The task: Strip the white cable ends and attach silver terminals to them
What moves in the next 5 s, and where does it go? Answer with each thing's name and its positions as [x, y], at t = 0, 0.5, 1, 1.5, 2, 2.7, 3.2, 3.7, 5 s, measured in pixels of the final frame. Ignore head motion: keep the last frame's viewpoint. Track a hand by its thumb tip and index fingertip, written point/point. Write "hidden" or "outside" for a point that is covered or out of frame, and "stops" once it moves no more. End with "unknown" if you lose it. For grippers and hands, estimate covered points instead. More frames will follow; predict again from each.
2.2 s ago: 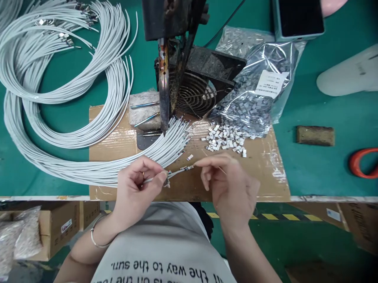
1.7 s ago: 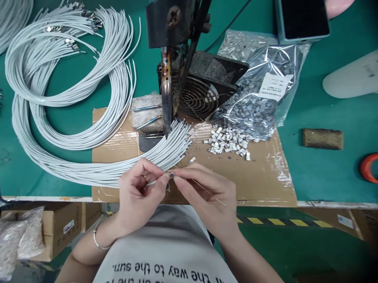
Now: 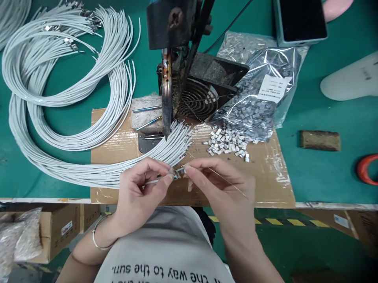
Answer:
small bunch of white cables: [154, 181] [153, 180] [154, 179] [153, 171] [150, 159] [148, 150] stops
thin solder wire: [223, 178] [217, 182] [216, 181] [228, 197] [217, 183] [215, 165] stops
silver terminal: [182, 170] [176, 174] [177, 172] [174, 163] [169, 147] [166, 134] stops
left hand: [170, 175]/[169, 182] [169, 176]/[167, 182] [170, 175]/[168, 180] [169, 167]/[166, 171] [166, 154]/[164, 157] [164, 144]/[161, 146] stops
right hand: [186, 167]/[187, 170] [179, 170]/[179, 178] [179, 170]/[178, 176] [204, 167]/[199, 173] [186, 163]/[193, 171] [182, 149]/[190, 157] [182, 147]/[190, 156] stops

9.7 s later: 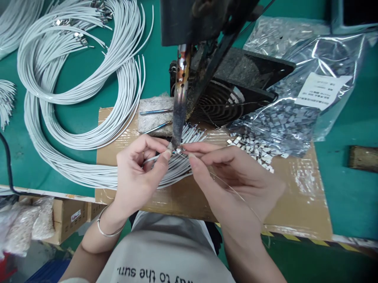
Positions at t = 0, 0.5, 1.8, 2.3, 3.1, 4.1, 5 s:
small bunch of white cables: [152, 159] [153, 159] [157, 173] [165, 192] [103, 205] [173, 212] [169, 202]
thin solder wire: [229, 186] [228, 186] [260, 180] [331, 198] [306, 196] [254, 208] [244, 232]
silver terminal: [178, 150] [179, 151] [182, 166] hidden hidden hidden hidden
silver terminal: hidden hidden hidden hidden hidden [223, 159] [193, 197]
left hand: [170, 152]/[169, 157] [170, 152]/[168, 157] [173, 169]/[171, 176] [156, 192]/[165, 193] [142, 206]/[145, 211] [191, 210]/[192, 216] [193, 200]/[182, 208]
right hand: [188, 158]/[195, 169] [189, 158]/[195, 168] [242, 153]/[238, 163] outside/[293, 180] [337, 177]/[262, 177] [227, 164]/[222, 164] [197, 201]/[191, 200]

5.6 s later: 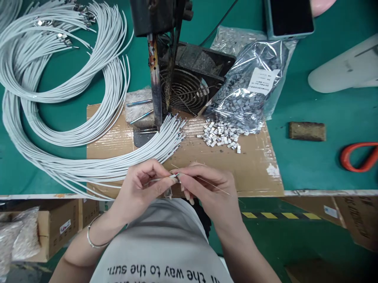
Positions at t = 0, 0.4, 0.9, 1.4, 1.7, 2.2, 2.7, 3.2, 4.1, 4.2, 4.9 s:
small bunch of white cables: [158, 179] [158, 178] [158, 182] [154, 174] [157, 177] [153, 173] [152, 171] [155, 174] [154, 170] [152, 167] [143, 149]
thin solder wire: [211, 184] [213, 190] [212, 198] [208, 191] [211, 191] [216, 177] [208, 180] [215, 176] [212, 178] [217, 178] [205, 168]
silver terminal: [177, 176] [178, 180] [177, 176] [173, 171] [175, 173] [173, 168] [171, 170] [176, 169] [174, 168] [174, 164] [164, 140]
left hand: [177, 176]/[168, 186] [175, 176]/[168, 187] [172, 173]/[168, 188] [170, 170]/[167, 176] [170, 176]/[170, 178] [167, 169]/[165, 173] [165, 168]/[164, 171] [167, 172]/[167, 175] [167, 169]/[167, 172] [166, 166]/[165, 168] [159, 145]/[154, 147]
right hand: [175, 176]/[174, 175] [178, 178]/[175, 182] [179, 177]/[174, 182] [177, 177]/[167, 173] [181, 173]/[170, 176] [182, 167]/[178, 168] [174, 172]/[173, 174] [179, 164]/[179, 167] [179, 161]/[175, 165] [197, 155]/[178, 154] [177, 147]/[183, 158]

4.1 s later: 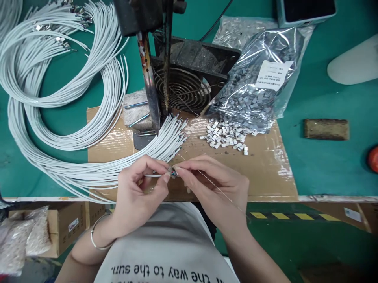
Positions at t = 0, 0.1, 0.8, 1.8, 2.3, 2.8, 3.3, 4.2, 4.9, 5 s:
small bunch of white cables: [154, 175] [152, 172] [141, 153] [139, 144] stops
thin solder wire: [215, 186] [220, 186] [207, 174] [206, 163] stops
silver terminal: [174, 173] [174, 168] [163, 144] [161, 134] stops
left hand: [167, 174]/[167, 177] [166, 171]/[165, 173] [158, 149]/[153, 151] [155, 138]/[151, 142] [155, 138]/[152, 141] [155, 139]/[152, 142] [154, 138]/[152, 141] [157, 140]/[153, 143] stops
right hand: [180, 166]/[175, 171] [198, 160]/[178, 159] [177, 152]/[183, 164] [174, 144]/[182, 153] [174, 143]/[181, 152] stops

